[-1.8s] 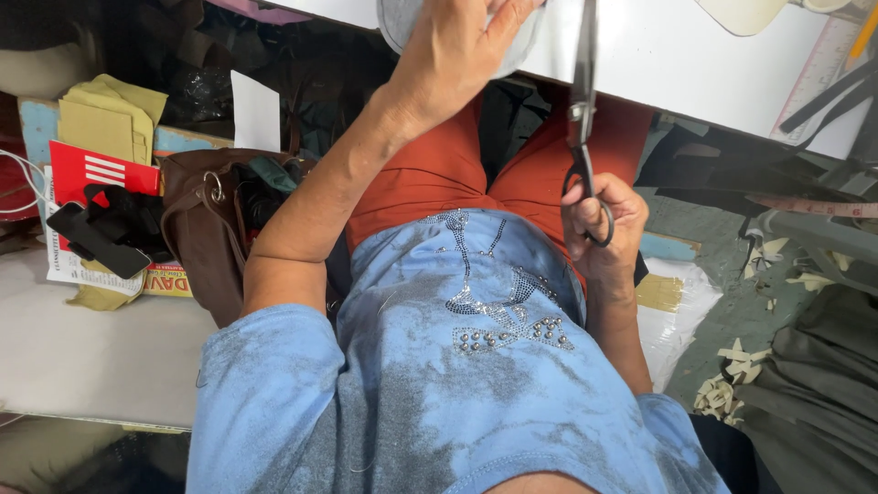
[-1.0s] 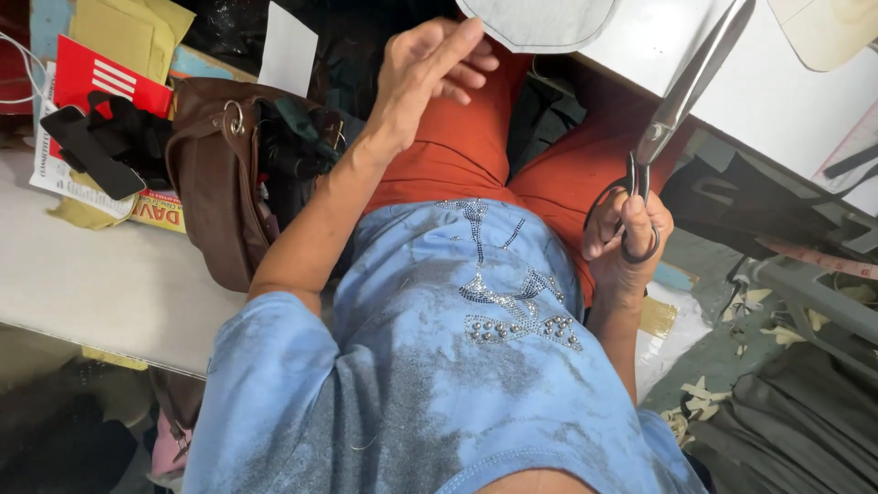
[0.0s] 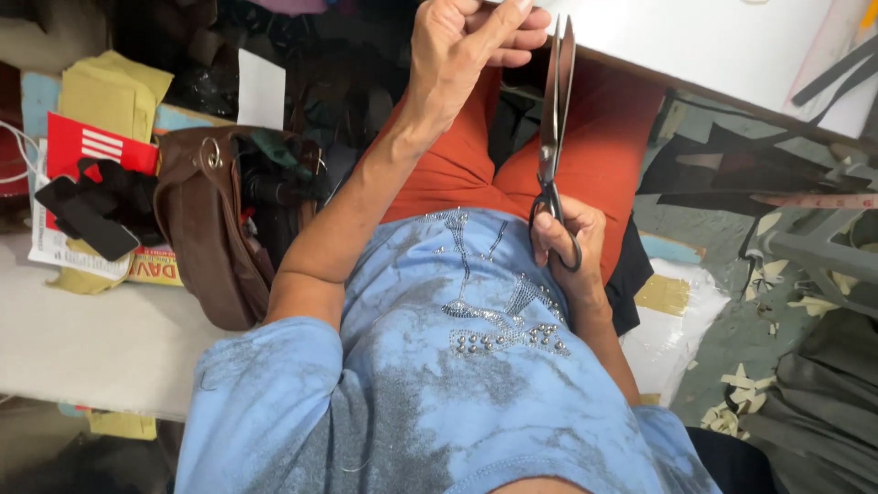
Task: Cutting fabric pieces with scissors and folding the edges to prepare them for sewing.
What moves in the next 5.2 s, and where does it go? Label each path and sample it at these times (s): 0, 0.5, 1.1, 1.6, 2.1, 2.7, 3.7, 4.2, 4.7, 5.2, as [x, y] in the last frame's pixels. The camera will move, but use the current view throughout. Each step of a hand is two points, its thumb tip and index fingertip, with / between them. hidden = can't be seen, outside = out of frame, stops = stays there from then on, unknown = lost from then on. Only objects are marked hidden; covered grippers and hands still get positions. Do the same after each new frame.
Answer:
large metal scissors with black handles: [549, 154] [539, 138] [545, 130] [551, 128] [552, 131] [553, 129] [556, 127] [554, 130] [747, 48] outside
dark fabric piece with light grey backing: [519, 1] outside outside outside outside outside outside outside hidden hidden
left hand: [523, 0]/[537, 13] outside outside outside outside outside outside outside unknown
right hand: [537, 215]/[542, 245] [527, 208]/[535, 230] [521, 202]/[540, 224] [530, 201]/[542, 223] [524, 199]/[546, 225] [524, 199]/[547, 224] [523, 205]/[552, 224] [522, 210]/[555, 225] [683, 109]/[717, 158] [710, 63]/[750, 46]

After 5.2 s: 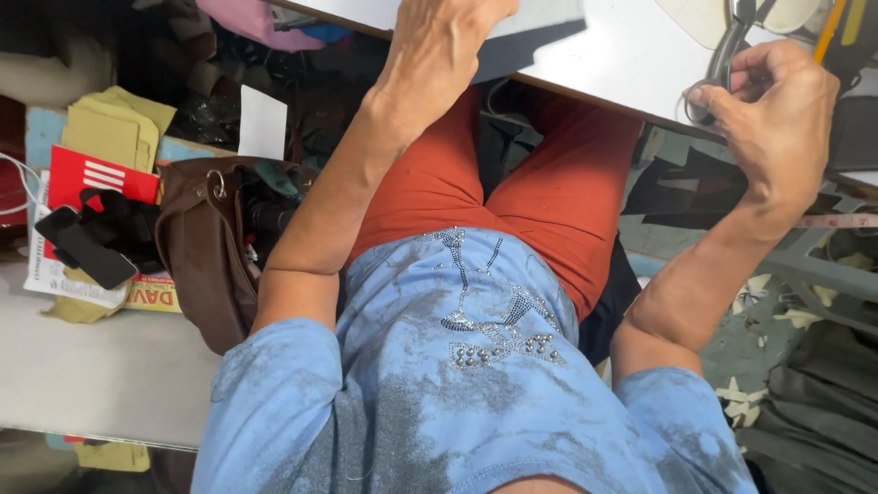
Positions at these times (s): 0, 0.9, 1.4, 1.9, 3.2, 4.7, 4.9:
large metal scissors with black handles: [735, 34] [785, 42] stops
dark fabric piece with light grey backing: hidden [497, 43] [634, 60] [649, 104] [628, 128] [621, 157] [619, 155]
right hand: [696, 92]/[731, 78] [496, 79]/[509, 29] [623, 116]/[631, 98] [637, 29]/[642, 106] [669, 94]/[675, 51] [635, 95]/[628, 97] [640, 98]/[634, 103]

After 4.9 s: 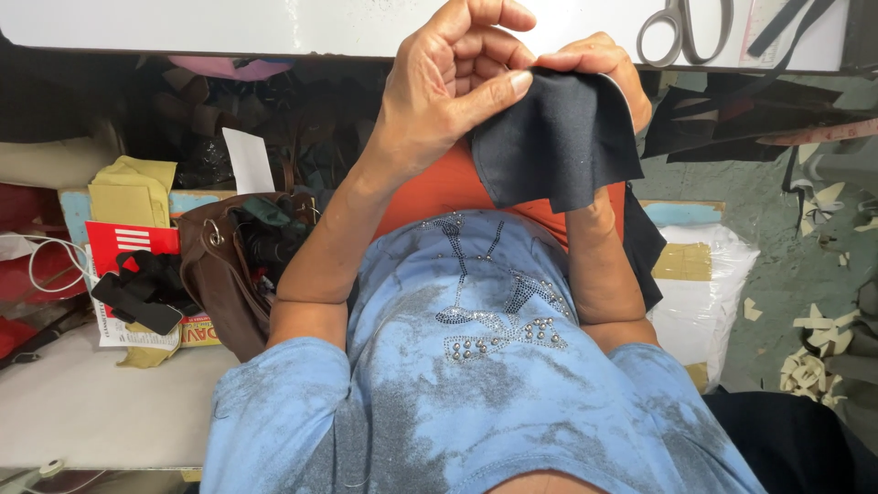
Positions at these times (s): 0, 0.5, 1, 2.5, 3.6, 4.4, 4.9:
dark fabric piece with light grey backing: [556, 134] [563, 137] [552, 136] [551, 134] [576, 120] [547, 73] [536, 82]
left hand: [529, 76]/[526, 31] [530, 88]/[526, 51] [524, 83]/[511, 52] [524, 80]/[524, 72] [548, 148]/[597, 135] [494, 57]/[510, 22] [498, 85]/[504, 40]
right hand: [567, 67]/[563, 72] [564, 65]/[560, 77] [552, 70]/[545, 67] [545, 70]/[544, 75] [591, 67]/[572, 68] [530, 85]/[552, 73] [588, 67]/[546, 60]

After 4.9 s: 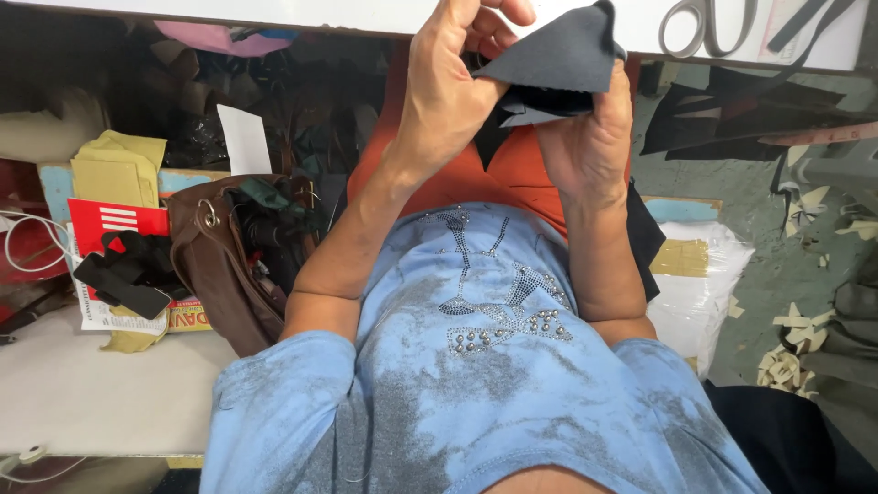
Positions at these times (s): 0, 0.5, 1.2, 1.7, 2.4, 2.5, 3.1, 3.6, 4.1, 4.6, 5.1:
dark fabric piece with light grey backing: [556, 66] [540, 85] [537, 65] [512, 69] [516, 75] [515, 76] [559, 33] [570, 51] [543, 85] [523, 92] [526, 107]
left hand: [516, 67]/[528, 18] [539, 16]/[538, 30] outside/[521, 33] [519, 10]/[523, 13] [528, 26]/[525, 21] [529, 22]/[526, 18] [535, 65]/[524, 43] [530, 68]/[528, 67] [529, 74]/[523, 72] [534, 65]/[517, 69] [533, 84]/[517, 78]
right hand: [608, 53]/[564, 44] [559, 68]/[540, 78] [542, 63]/[558, 63] [533, 68]/[534, 65] [523, 110]/[526, 111] [526, 109]/[524, 108] [559, 61]/[557, 41] [635, 40]/[620, 12] [564, 53]/[566, 44] [548, 66]/[549, 68] [563, 57]/[568, 67]

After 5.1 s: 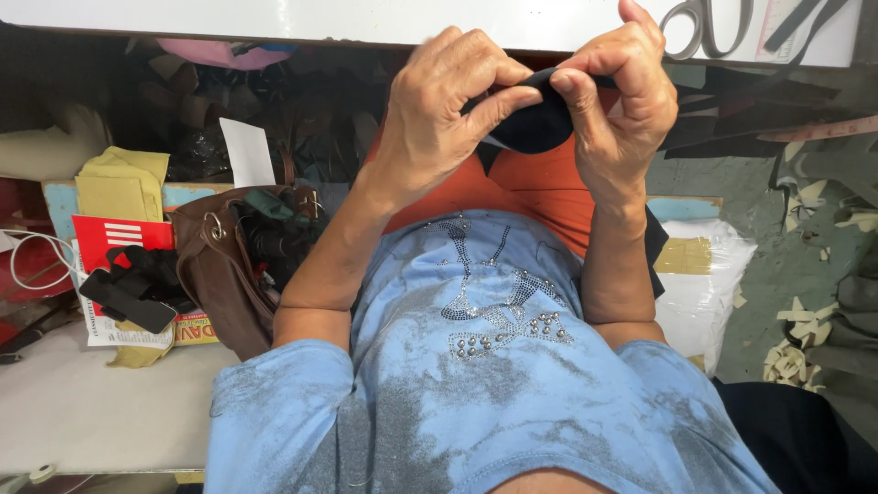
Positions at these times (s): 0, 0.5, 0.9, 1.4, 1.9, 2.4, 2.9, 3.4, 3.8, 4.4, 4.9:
dark fabric piece with light grey backing: [532, 113] [495, 11] [523, 50] [536, 95] [519, 85] [527, 82] [527, 86] [533, 85] [539, 81] [549, 110] [543, 109]
left hand: [540, 90]/[523, 84] [517, 44]/[475, 43] [535, 91]/[500, 84] [470, 78]/[495, 105] [464, 80]/[488, 98] [507, 76]/[505, 70] [517, 82]/[525, 57] [514, 102]/[528, 113] [541, 141]/[550, 136] [540, 98]/[529, 95] [540, 100]/[540, 72]
right hand: [568, 63]/[573, 73] [539, 79]/[617, 14] [584, 38]/[598, 16] [614, 51]/[564, 60] [554, 77]/[550, 68] [534, 94]/[549, 81] [521, 112]/[542, 86] [535, 81]/[561, 77] [565, 69]/[575, 60] [568, 95]/[592, 73] [574, 87]/[609, 95]

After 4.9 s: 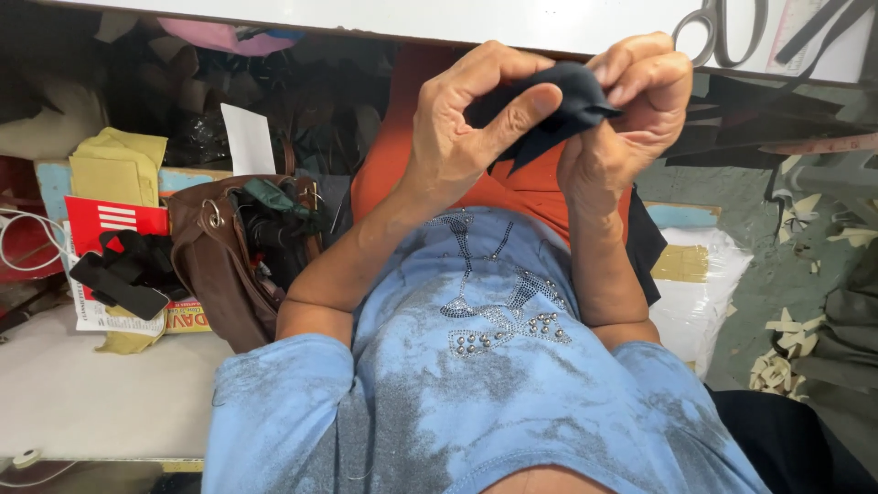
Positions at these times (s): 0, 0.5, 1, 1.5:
dark fabric piece with light grey backing: [556, 110] [551, 122] [551, 110] [566, 153]
left hand: [554, 101]/[555, 73] [547, 92]/[544, 79] [562, 81]/[558, 63] [542, 123]/[599, 93]
right hand: [589, 89]/[623, 99] [683, 57]/[653, 40] [593, 75]/[601, 73] [565, 96]/[554, 53]

